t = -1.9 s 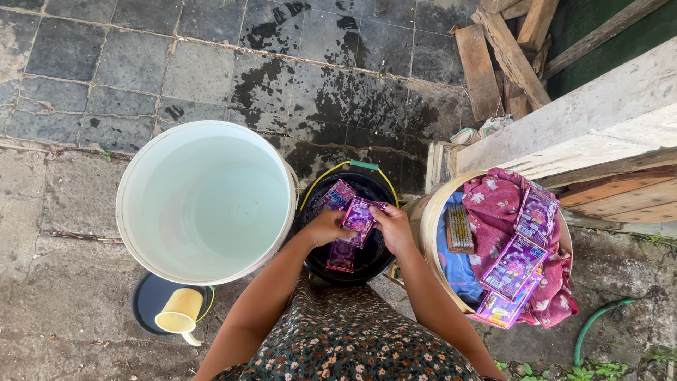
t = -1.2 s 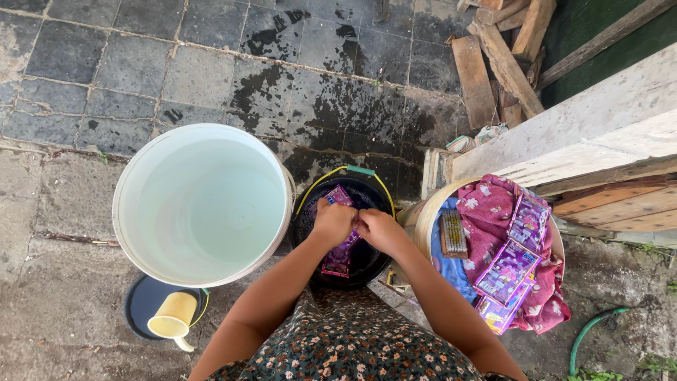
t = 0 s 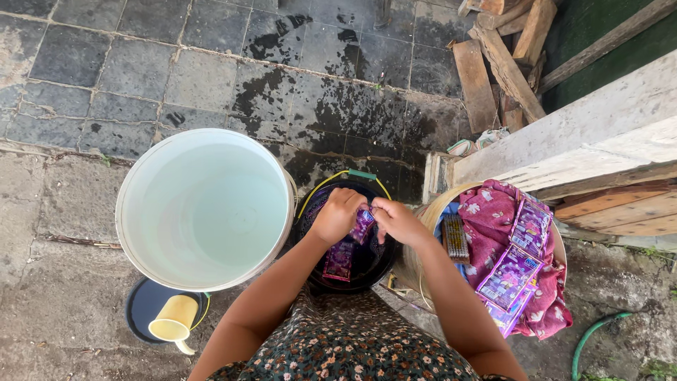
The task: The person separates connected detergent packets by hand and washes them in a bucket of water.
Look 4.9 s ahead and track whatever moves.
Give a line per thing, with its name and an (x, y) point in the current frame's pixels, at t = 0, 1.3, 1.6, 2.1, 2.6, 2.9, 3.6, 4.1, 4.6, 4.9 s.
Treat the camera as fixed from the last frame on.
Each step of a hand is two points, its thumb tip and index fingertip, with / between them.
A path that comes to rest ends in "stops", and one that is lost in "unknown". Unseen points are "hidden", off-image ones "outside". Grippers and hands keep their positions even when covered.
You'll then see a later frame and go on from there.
purple detergent packet: (363, 224) (368, 218) (366, 206) (357, 215) (361, 213) (354, 218) (355, 220) (356, 219) (356, 222) (351, 227)
left hand: (357, 210)/(362, 207) (364, 210)/(364, 208) (368, 202)/(367, 200) (349, 190)/(356, 184) (360, 190)/(356, 202) (360, 191)/(348, 212) (349, 182)/(354, 199) (342, 199)/(340, 203) (348, 231)/(340, 237) (352, 233)/(348, 244)
right hand: (372, 213)/(374, 219) (374, 206)/(375, 217) (370, 208)/(374, 216) (367, 217)/(375, 219) (374, 212)/(373, 221) (364, 232)/(364, 238) (393, 196)/(379, 210) (354, 239)/(355, 246) (351, 239)/(352, 245) (353, 241)/(355, 255)

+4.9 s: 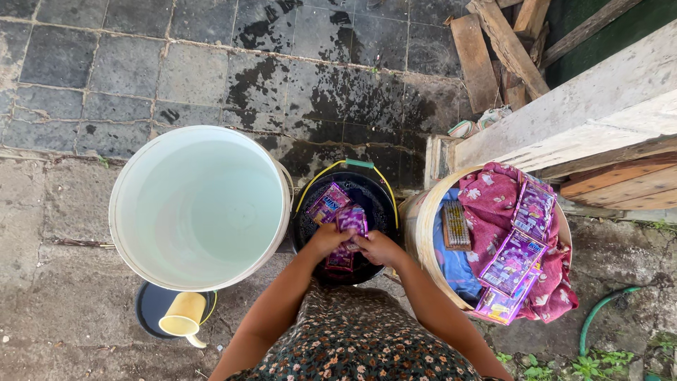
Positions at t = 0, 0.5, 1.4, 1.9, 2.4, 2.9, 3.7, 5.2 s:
purple detergent packet: (352, 223) (352, 226) (361, 231) (362, 244) (356, 238) (359, 222) (356, 221) (352, 211)
left hand: (353, 229)/(350, 240) (348, 221)/(344, 241) (351, 219)/(348, 227) (351, 225)/(349, 226) (351, 224)/(348, 231) (347, 237)/(341, 225) (353, 217)/(355, 224) (350, 232)/(352, 235)
right hand: (354, 237)/(357, 251) (355, 229)/(356, 241) (359, 226)/(358, 235) (356, 234)/(356, 236) (355, 222)/(353, 235) (360, 219)/(363, 229) (355, 220)/(353, 216) (355, 233)/(358, 244)

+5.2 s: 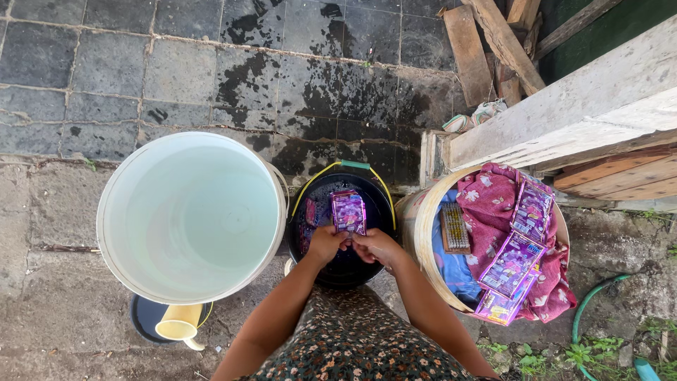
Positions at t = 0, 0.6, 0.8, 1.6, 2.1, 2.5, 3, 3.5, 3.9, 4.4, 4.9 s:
purple detergent packet: (349, 213) (347, 221) (346, 218) (353, 227) (355, 224) (391, 167) (389, 181) stops
purple detergent packet: hidden hidden hidden hidden hidden hidden (339, 245) (350, 230) (367, 224) (361, 215) (357, 218)
purple detergent packet with blue logo: (311, 213) (311, 213) (311, 213) (311, 213) (311, 213) (309, 208) (313, 217) (313, 220) (348, 254) stops
left hand: (347, 234)/(349, 236) (346, 227)/(346, 223) (345, 220)/(336, 227) (343, 218)/(341, 220) (348, 225)/(345, 221) (330, 215)/(332, 217) (317, 218)/(319, 219) (342, 238)/(336, 211) (357, 244)/(357, 237) (349, 225)/(347, 240) (351, 230)/(353, 233)
right hand: (352, 235)/(355, 246) (351, 238)/(356, 244) (350, 225)/(349, 230) (348, 216)/(349, 226) (358, 207)/(356, 222) (391, 186)/(374, 187) (331, 236)/(331, 230) (360, 226)/(359, 226) (380, 204)/(377, 202) (355, 237)/(355, 233) (355, 237)/(355, 237)

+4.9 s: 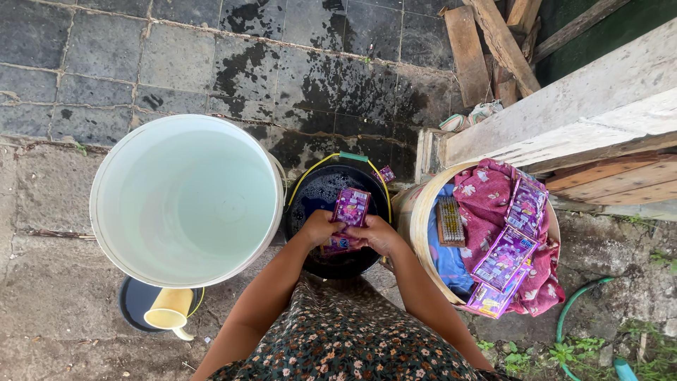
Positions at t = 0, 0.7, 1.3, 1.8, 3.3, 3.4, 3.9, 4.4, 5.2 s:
left hand: (345, 222)/(346, 225) (347, 218)/(344, 227) (341, 215)/(341, 219) (336, 217)/(335, 215) (340, 216)/(336, 223) (340, 216)/(336, 223) (345, 215)/(337, 215) (343, 217)/(337, 222) (346, 225)/(333, 242)
right hand: (349, 229)/(349, 229) (347, 225)/(349, 235) (345, 219)/(340, 219) (342, 228)/(341, 225) (342, 227)/(342, 230) (340, 228)/(342, 231) (342, 215)/(342, 218) (343, 207)/(344, 216) (350, 215)/(350, 233)

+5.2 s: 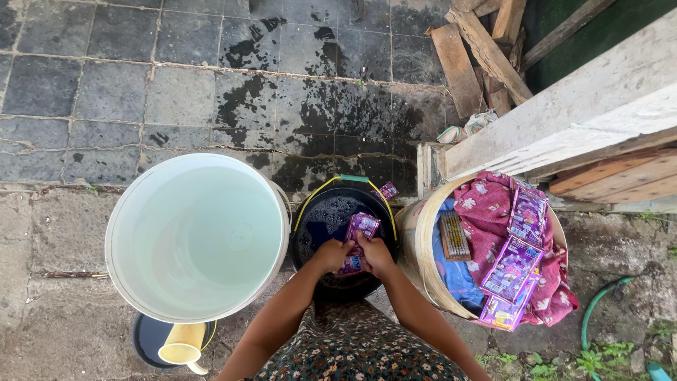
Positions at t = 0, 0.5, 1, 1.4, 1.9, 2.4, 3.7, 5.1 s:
purple detergent packet: (361, 231) (356, 238) (358, 240) (352, 244) (353, 241) (355, 235) (392, 169) (369, 190)
purple detergent packet with blue logo: (350, 265) (350, 265) (350, 265) (350, 265) (350, 265) (350, 265) (350, 265) (350, 221)
left hand: (353, 242)/(342, 260) (343, 238)/(340, 241) (350, 237)/(344, 244) (343, 238)/(341, 242) (348, 235)/(343, 242) (347, 227)/(343, 236) (333, 224)/(336, 234) (340, 223)/(339, 221)
right hand: (356, 233)/(358, 250) (352, 244)/(351, 242) (355, 239)/(351, 241) (350, 242)/(350, 245) (352, 231)/(354, 241) (356, 227)/(354, 231) (397, 191)/(391, 190) (372, 218)/(368, 215)

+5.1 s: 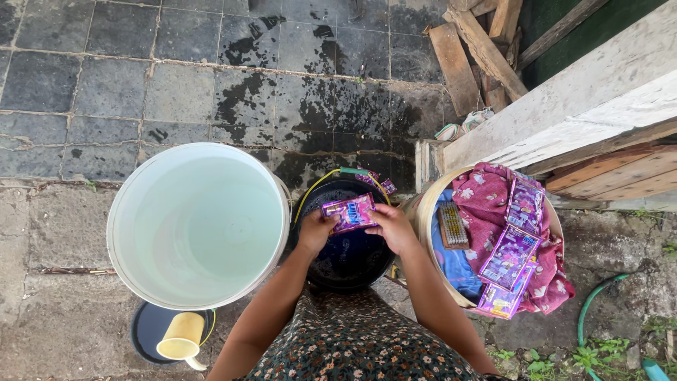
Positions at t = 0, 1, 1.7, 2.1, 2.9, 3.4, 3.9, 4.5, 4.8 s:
purple detergent packet with blue logo: (349, 214) (358, 223) (356, 225) (355, 236) (366, 230) (377, 221) (368, 221) stops
left hand: (339, 216)/(338, 215) (358, 222)/(354, 220) (357, 225)/(360, 209) (352, 226)/(351, 228) (355, 227)/(358, 227) (371, 220)/(378, 217) (363, 211)/(366, 210) (364, 217)/(367, 214) (365, 208)/(369, 203)
right hand: (371, 211)/(366, 208) (367, 218)/(372, 212) (365, 220)/(359, 215) (357, 230)/(360, 226) (367, 216)/(372, 227) (367, 213)/(368, 221) (378, 212)/(378, 209) (372, 211)/(372, 226) (375, 196)/(381, 208)

